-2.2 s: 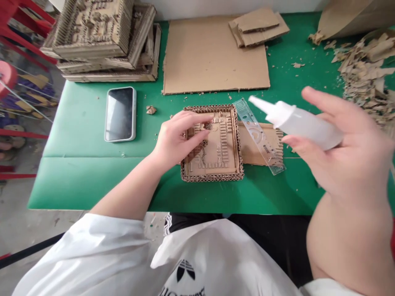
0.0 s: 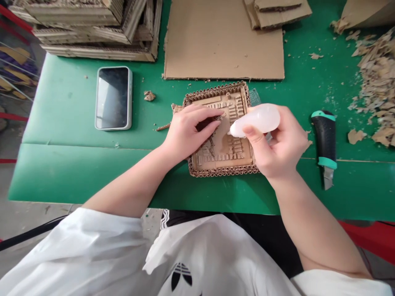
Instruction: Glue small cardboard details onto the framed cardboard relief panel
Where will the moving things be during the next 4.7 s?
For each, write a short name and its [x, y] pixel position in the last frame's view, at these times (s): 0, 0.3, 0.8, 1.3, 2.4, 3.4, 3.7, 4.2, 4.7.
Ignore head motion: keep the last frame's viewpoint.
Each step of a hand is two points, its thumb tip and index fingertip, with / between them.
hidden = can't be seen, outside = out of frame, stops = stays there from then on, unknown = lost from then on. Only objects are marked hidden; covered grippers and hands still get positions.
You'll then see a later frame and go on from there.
white glue bottle with yellow label: [256, 121] [261, 117] [272, 121] [248, 115] [246, 116] [273, 111] [256, 111] [261, 110] [265, 118]
left hand: [218, 121]/[225, 114] [218, 123]/[225, 117] [221, 128]/[228, 123] [216, 119]/[224, 113] [217, 121]/[224, 118] [216, 121]/[224, 115] stops
right hand: [242, 129]/[247, 115] [248, 123]/[254, 109] [256, 113]/[267, 115] [228, 110]/[241, 114] [224, 109]/[245, 121] [263, 89]/[265, 91] [259, 95]/[242, 94] [255, 103]/[251, 90] [267, 90]/[242, 107]

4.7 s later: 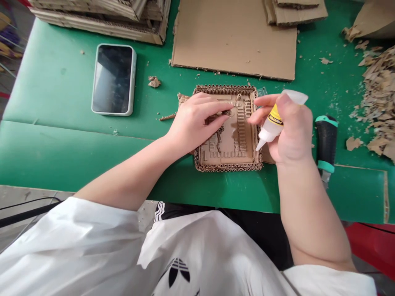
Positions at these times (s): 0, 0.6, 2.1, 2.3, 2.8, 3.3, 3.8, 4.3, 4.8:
white glue bottle with yellow label: [281, 117] [271, 113] [299, 110] [282, 111] [269, 114] [347, 78] [381, 93] [368, 93] [360, 94]
left hand: [224, 115]/[234, 109] [224, 115]/[234, 112] [226, 119]/[235, 115] [228, 122]/[234, 116] [229, 122]/[235, 117] [235, 129]/[238, 124] [239, 133]/[241, 127] [239, 132]/[244, 129] [239, 132]/[241, 133]
right hand: [288, 87]/[257, 103] [263, 105]/[260, 112] [304, 98]/[285, 99] [292, 98]/[278, 104] [262, 109]/[262, 112] [355, 91]/[353, 76] [370, 109]/[384, 82] [360, 109]/[375, 85] [353, 108]/[369, 84]

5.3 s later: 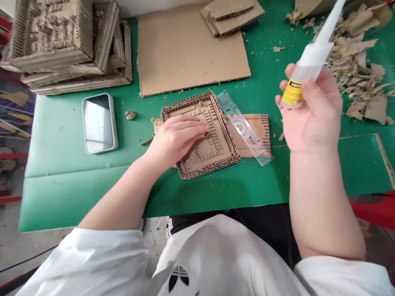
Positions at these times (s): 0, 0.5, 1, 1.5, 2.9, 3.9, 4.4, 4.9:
white glue bottle with yellow label: [309, 69] [299, 73] [286, 87] [278, 92] stops
left hand: [203, 136]/[212, 131] [203, 136]/[209, 137] [204, 137]/[213, 134] [205, 138]/[214, 137] [179, 118]/[189, 109] [170, 115]/[183, 107] [175, 115]/[188, 110] [151, 121]/[153, 110]
right hand: [302, 83]/[299, 63] [294, 86]/[295, 61] [271, 98]/[290, 80] [263, 100]/[279, 83] [212, 150]/[201, 133] [206, 160]/[205, 135] [206, 154]/[206, 136] [206, 154]/[203, 129]

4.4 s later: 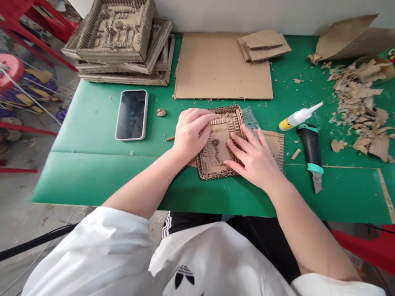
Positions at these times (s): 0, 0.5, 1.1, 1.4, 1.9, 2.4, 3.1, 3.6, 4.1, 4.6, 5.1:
small flat cardboard strip: [296, 154] [296, 154] [297, 155] [293, 155] [220, 149] [220, 152] [212, 149] [210, 150] [201, 136] [211, 150] [212, 146]
left hand: [208, 121]/[219, 118] [184, 121]/[186, 113] [180, 133]/[181, 133] [180, 134]/[184, 130] [211, 160]/[221, 158] [221, 172]/[225, 162] [217, 157]/[215, 145] [211, 156]/[213, 134] [203, 141]/[196, 134] [213, 153]/[214, 148] [213, 152]/[214, 150]
right hand: [226, 160]/[227, 143] [226, 160]/[227, 137] [294, 154]/[294, 152] [295, 149]/[291, 150] [229, 145]/[223, 148] [224, 149]/[221, 152] [220, 153]/[213, 150] [219, 153]/[214, 153] [263, 118]/[259, 114] [217, 151]/[214, 149] [225, 145]/[224, 149]

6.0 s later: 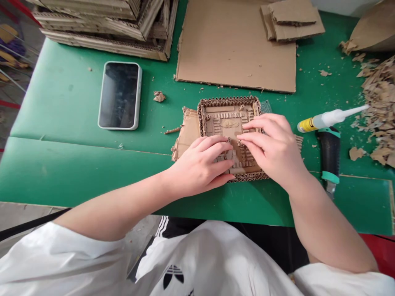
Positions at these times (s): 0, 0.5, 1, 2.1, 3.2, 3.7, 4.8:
small flat cardboard strip: [233, 150] [233, 150] [230, 154] [229, 160] [218, 139] [231, 154] [224, 150]
left hand: [231, 176]/[233, 164] [232, 173]/[234, 165] [228, 155]/[229, 155] [227, 160]/[227, 165] [216, 139]/[216, 135] [224, 156]/[228, 156] [221, 148]/[222, 150]
right hand: [246, 139]/[236, 141] [241, 147]/[234, 151] [237, 152]/[230, 154] [231, 161]/[229, 160] [284, 120]/[281, 105] [233, 154]/[230, 153] [302, 116]/[295, 100]

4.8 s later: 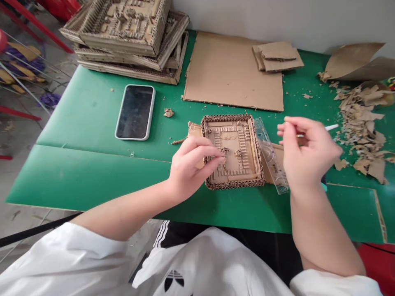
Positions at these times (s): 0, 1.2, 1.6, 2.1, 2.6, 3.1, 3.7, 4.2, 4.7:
white glue bottle with yellow label: [318, 132] hidden [308, 133] [293, 131] [278, 81] [221, 127] [373, 63] [306, 86] [232, 131]
small flat cardboard strip: [223, 159] [221, 153] [222, 155] [218, 148] [210, 140] [207, 139] [205, 139] [210, 141] [211, 143]
left hand: [221, 157]/[222, 158] [221, 150]/[220, 139] [222, 153]/[214, 148] [217, 147]/[209, 144] [208, 136]/[209, 133] [206, 135]/[198, 111] [206, 137]/[198, 108] [208, 139]/[203, 120] [210, 142]/[204, 134]

